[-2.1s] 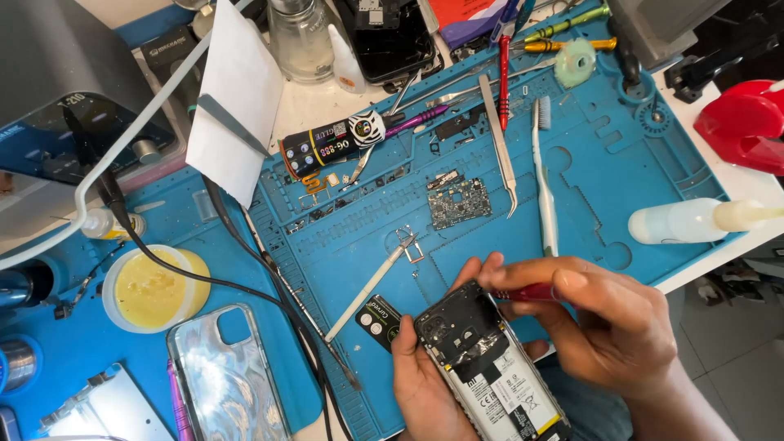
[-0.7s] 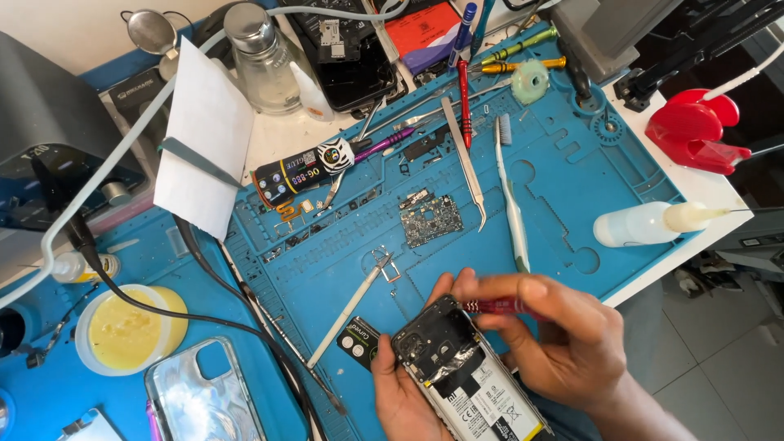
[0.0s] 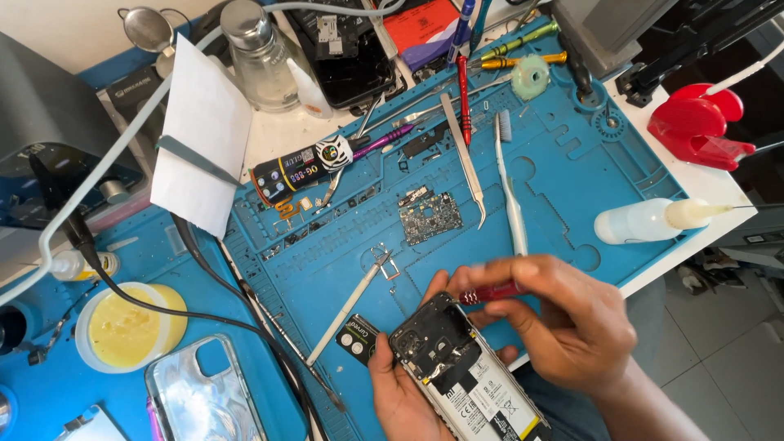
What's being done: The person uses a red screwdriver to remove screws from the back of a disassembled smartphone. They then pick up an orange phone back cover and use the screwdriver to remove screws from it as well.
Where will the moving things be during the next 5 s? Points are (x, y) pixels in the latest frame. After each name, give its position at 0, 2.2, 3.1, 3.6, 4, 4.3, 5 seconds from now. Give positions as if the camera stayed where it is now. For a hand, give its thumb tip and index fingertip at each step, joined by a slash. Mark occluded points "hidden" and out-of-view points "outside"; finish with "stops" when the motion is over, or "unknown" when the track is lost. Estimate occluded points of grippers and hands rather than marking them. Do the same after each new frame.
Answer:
red precision screwdriver: (492, 293) (524, 286) (545, 284) (553, 283) (574, 284) (568, 279) outside
opened smartphone with exposed battery: (466, 375) hidden hidden hidden (480, 382) (484, 381) (481, 355)
right hand: (495, 302)/(518, 266) (525, 314)/(577, 307) (602, 325)/(582, 290) (550, 290)/(553, 280) (562, 281)/(623, 254) (560, 271)/(617, 244) outside

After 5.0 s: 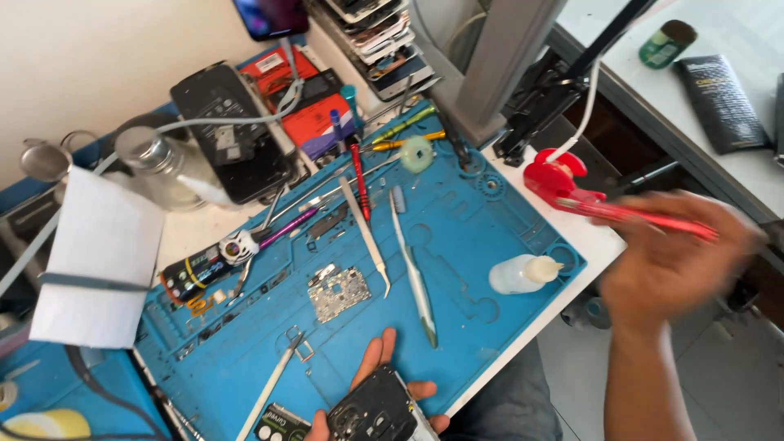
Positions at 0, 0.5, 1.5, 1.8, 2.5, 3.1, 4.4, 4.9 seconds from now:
red precision screwdriver: (637, 218) (553, 188) (546, 188) (546, 190) (548, 191) (544, 187) (555, 186) (552, 186)
opened smartphone with exposed battery: (390, 423) (384, 400) (383, 399) (385, 399) (386, 400) (384, 399) (383, 383) (385, 385)
left hand: (313, 401)/(379, 343) (351, 391)/(375, 350) (360, 392)/(378, 352) (318, 407)/(381, 350) (323, 407)/(382, 352) (368, 374)/(399, 352) (349, 377)/(376, 350) unknown
right hand: (638, 209)/(688, 210) (543, 185)/(556, 175) (538, 187)/(548, 178) (541, 189)/(557, 179) (546, 189)/(560, 187) (545, 185)/(556, 182) (551, 187)/(567, 174) (546, 189)/(561, 178)

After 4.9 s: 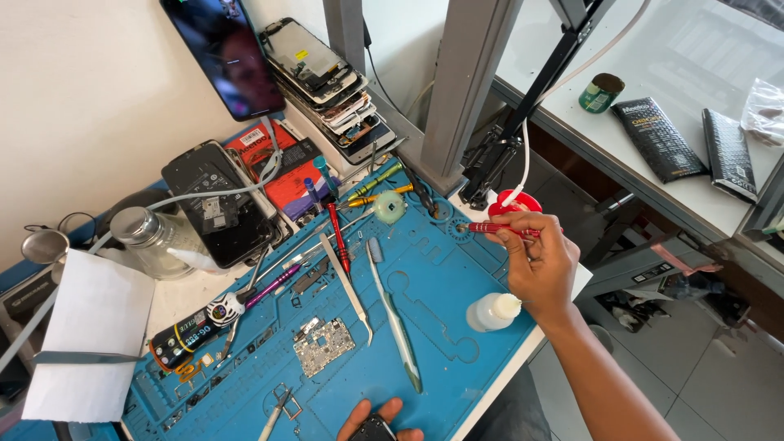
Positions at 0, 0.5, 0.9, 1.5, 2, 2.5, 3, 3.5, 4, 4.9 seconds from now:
red precision screwdriver: (506, 230) (519, 230) (518, 220) (476, 206) (471, 210) (470, 211) (465, 209) (478, 203) (485, 198) (488, 197)
opened smartphone with exposed battery: (377, 439) outside outside outside outside outside outside outside outside outside
right hand: (501, 233)/(512, 223) (518, 232)/(531, 227) (527, 237)/(508, 235) (464, 230)/(460, 222) (463, 237)/(464, 220) (466, 242)/(465, 220) (464, 233)/(475, 230) (464, 223)/(473, 217) (472, 224)/(474, 213) (478, 220)/(476, 215)

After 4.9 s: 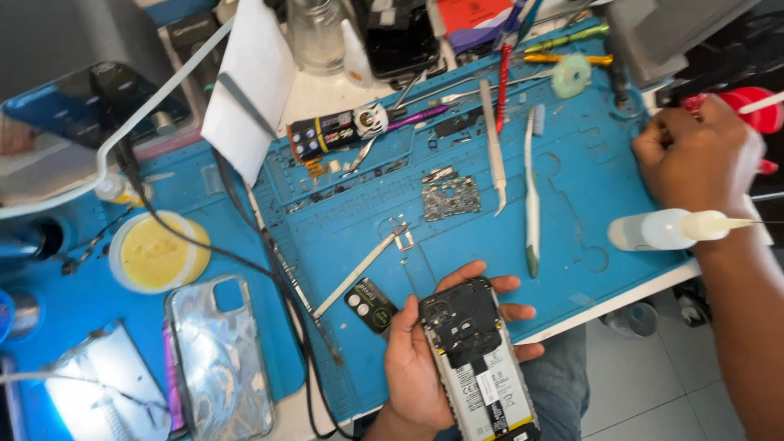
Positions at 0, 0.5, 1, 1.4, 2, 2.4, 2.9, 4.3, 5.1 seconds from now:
red precision screwdriver: (695, 104) (705, 102) (697, 105) (687, 109) (684, 105) (687, 103) (708, 122) hidden (684, 102)
right hand: (661, 129)/(661, 123) (660, 125)/(653, 117) (646, 130)/(647, 122) (651, 125)/(652, 115) (658, 131)/(658, 130) (656, 131)/(659, 137) (678, 136)/(661, 124) (657, 134)/(661, 146) (653, 130)/(660, 140)

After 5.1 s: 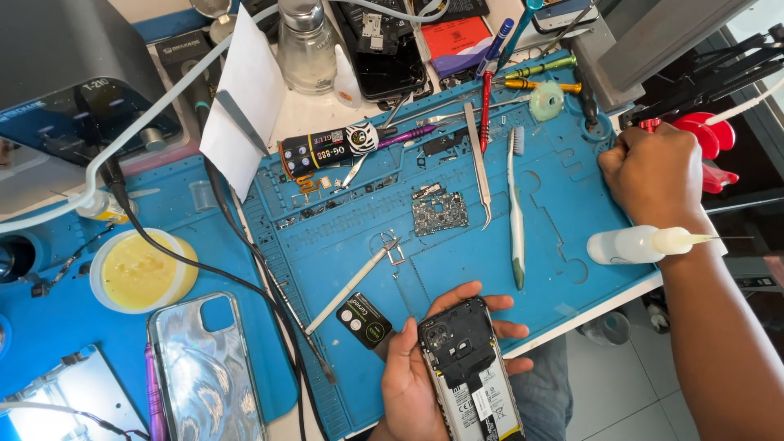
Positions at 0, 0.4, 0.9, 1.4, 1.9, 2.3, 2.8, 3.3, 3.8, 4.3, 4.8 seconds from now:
red precision screwdriver: (649, 125) (652, 128) (696, 131) (551, 284) (590, 296) (566, 283) (542, 272) (594, 309) (545, 281) stops
opened smartphone with exposed battery: (470, 375) (469, 377) (472, 373) (465, 430) (433, 415) (437, 411) (436, 404) (456, 408) stops
left hand: (412, 315)/(480, 285) (409, 317)/(478, 287) (414, 313)/(483, 284) (400, 379)/(479, 345) (362, 356)/(428, 319) (364, 355)/(429, 314) (364, 351)/(428, 311) (390, 350)/(452, 299) (406, 358)/(455, 292) (407, 354)/(461, 296) (402, 348)/(459, 294)
right hand: (623, 150)/(630, 159) (621, 149)/(626, 154) (667, 173)/(663, 173) (526, 319)/(530, 313) (565, 301)/(592, 238) (535, 291)/(592, 248) (516, 278)/(576, 228) (560, 302)/(661, 260) (514, 279)/(595, 238) (513, 276)/(590, 231) (512, 276)/(590, 239)

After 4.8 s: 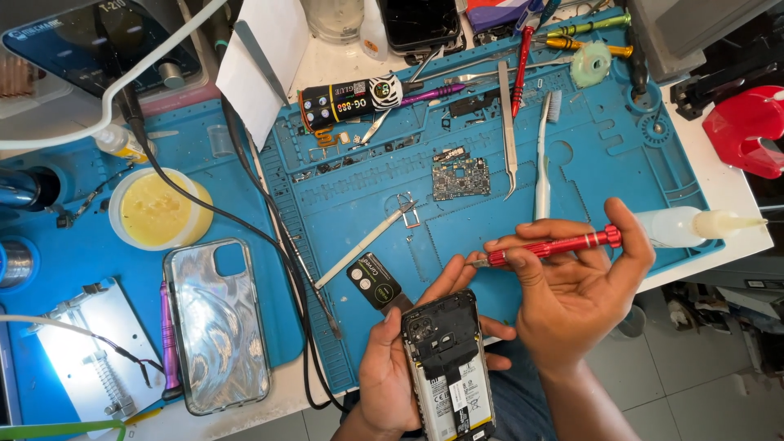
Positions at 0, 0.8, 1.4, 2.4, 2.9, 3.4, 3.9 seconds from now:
red precision screwdriver: (549, 247) (539, 302) (481, 297) (474, 281) (460, 289) (453, 289) (426, 118)
left hand: (396, 307)/(461, 260) (396, 296)/(462, 258) (395, 293)/(452, 258) (394, 291)/(453, 256) (391, 290)/(449, 260) (393, 291)/(452, 260) (386, 296)/(442, 254)
right hand: (517, 243)/(607, 206) (494, 302)/(604, 267) (453, 320)/(525, 274) (456, 294)/(503, 236) (452, 291)/(467, 255) (449, 298)/(473, 263) (403, 137)/(440, 84)

